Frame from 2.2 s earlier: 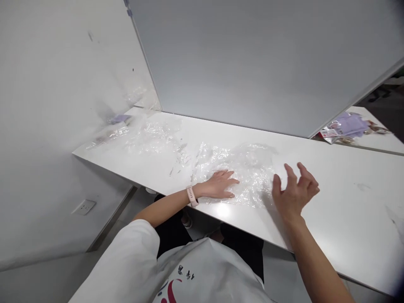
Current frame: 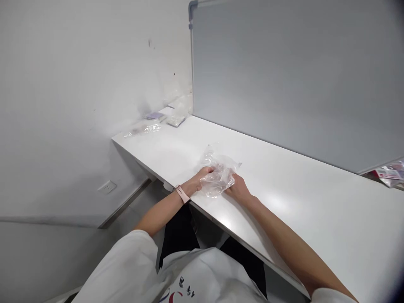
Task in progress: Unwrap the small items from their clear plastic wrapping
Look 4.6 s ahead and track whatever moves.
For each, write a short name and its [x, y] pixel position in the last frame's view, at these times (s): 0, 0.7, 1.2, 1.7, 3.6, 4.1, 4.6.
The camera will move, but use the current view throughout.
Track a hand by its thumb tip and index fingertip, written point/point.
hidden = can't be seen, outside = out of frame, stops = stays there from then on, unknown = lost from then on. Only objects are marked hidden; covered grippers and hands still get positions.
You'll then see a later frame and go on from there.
clear plastic wrapping: [218, 174] [237, 176] [213, 157] hidden hidden hidden hidden
purple packets in clear bag: [155, 116] [155, 116] [155, 116] [155, 116] [203, 138] [280, 184] [284, 183]
green and purple foil packets: [176, 120] [176, 120] [176, 120] [176, 120] [211, 148] [297, 221] [302, 214]
clear plastic wrapping: [179, 112] [179, 112] [179, 112] [179, 112] [212, 144] [301, 213] [305, 206]
right hand: [224, 182]/[222, 180] [239, 189]/[247, 166] [215, 162]/[211, 153] [167, 105]/[164, 104] [223, 151]/[219, 146] unknown

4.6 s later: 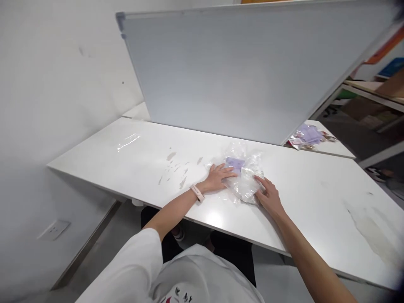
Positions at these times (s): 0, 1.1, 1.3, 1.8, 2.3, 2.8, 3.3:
purple packets in clear bag: [235, 165] [232, 166] [227, 166] [226, 165] [220, 165] [217, 162] [216, 161]
green and purple foil packets: [248, 185] [262, 161] stops
clear plastic wrapping: [249, 178] [262, 157] stops
left hand: [231, 185]/[238, 175] [228, 157]/[236, 159] [223, 154]/[228, 158] [211, 159]/[213, 154] [198, 153]/[196, 143] [231, 174]/[235, 167] [226, 174]/[231, 172]

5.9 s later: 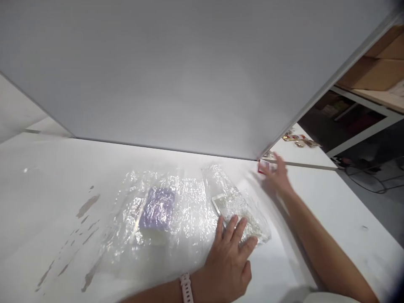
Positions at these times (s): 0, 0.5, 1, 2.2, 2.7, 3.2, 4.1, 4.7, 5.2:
green and purple foil packets: [240, 215] [240, 215] [237, 215] [241, 270] [228, 250] [219, 232] [219, 225] [227, 254] [232, 250]
clear plastic wrapping: [234, 205] [234, 204] [231, 206] [242, 291] [227, 269] [218, 261] outside outside [227, 254]
pile of purple and red packets: [266, 166] [284, 152] hidden hidden hidden hidden hidden hidden hidden
left hand: [250, 263]/[258, 239] [251, 263]/[258, 240] [252, 264]/[257, 239] [182, 238]/[180, 211] [228, 249]/[233, 231] [215, 259]/[212, 222] [189, 263]/[193, 225] [184, 255]/[200, 251] [195, 260]/[210, 253]
right hand: [265, 157]/[273, 150] [283, 154]/[280, 154] unknown

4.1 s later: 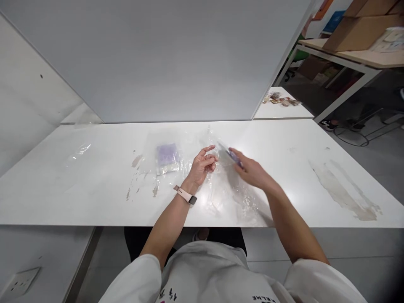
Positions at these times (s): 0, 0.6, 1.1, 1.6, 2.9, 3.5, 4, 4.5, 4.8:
green and purple foil packets: [230, 154] [237, 166] [239, 165] [238, 165] [290, 145] [268, 108] hidden hidden hidden
clear plastic wrapping: [230, 181] [241, 178] [237, 171] [232, 168] [236, 167] [228, 163] [229, 158] [233, 162] [232, 170]
left hand: [217, 159]/[214, 148] [211, 164]/[221, 158] [217, 175]/[225, 173] [219, 176]/[231, 170] [219, 175]/[229, 169] [221, 175]/[232, 167] [222, 174]/[232, 165] [223, 171]/[233, 164] [224, 170]/[228, 171]
right hand: [234, 165]/[230, 150] [242, 170]/[237, 169] [269, 174]/[278, 186] [249, 160]/[250, 163] [294, 155]/[298, 149] [271, 112]/[263, 104] unknown

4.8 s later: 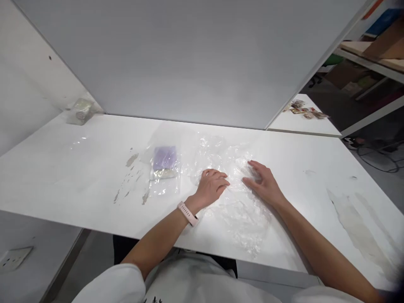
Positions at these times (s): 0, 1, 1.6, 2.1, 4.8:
clear plastic wrapping: [234, 187] [213, 197] [220, 215] [212, 224] hidden
left hand: [224, 185]/[229, 186] [196, 194]/[208, 185] [225, 221]/[233, 193] [209, 192]/[206, 181] unknown
right hand: [247, 175]/[248, 164] [214, 178]/[224, 158] [223, 218]/[226, 219] unknown

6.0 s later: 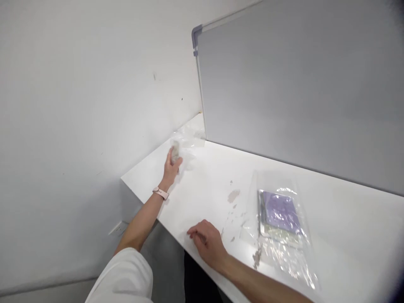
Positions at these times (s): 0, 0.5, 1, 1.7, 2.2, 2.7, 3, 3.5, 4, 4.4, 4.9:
green and silver foil packets: [175, 155] outside [396, 294] outside outside outside outside outside outside [379, 287] [381, 292]
clear plastic wrapping: [178, 157] outside outside outside outside outside outside outside outside outside outside
left hand: [183, 158]/[172, 149] outside [359, 261]/[362, 234] outside/[375, 249] outside [323, 224]/[314, 220] [384, 270]/[379, 244] [365, 260]/[358, 231] outside/[388, 254] [371, 296]/[344, 233] outside/[352, 238]
right hand: [197, 231]/[189, 235] outside outside outside outside outside outside outside outside outside outside

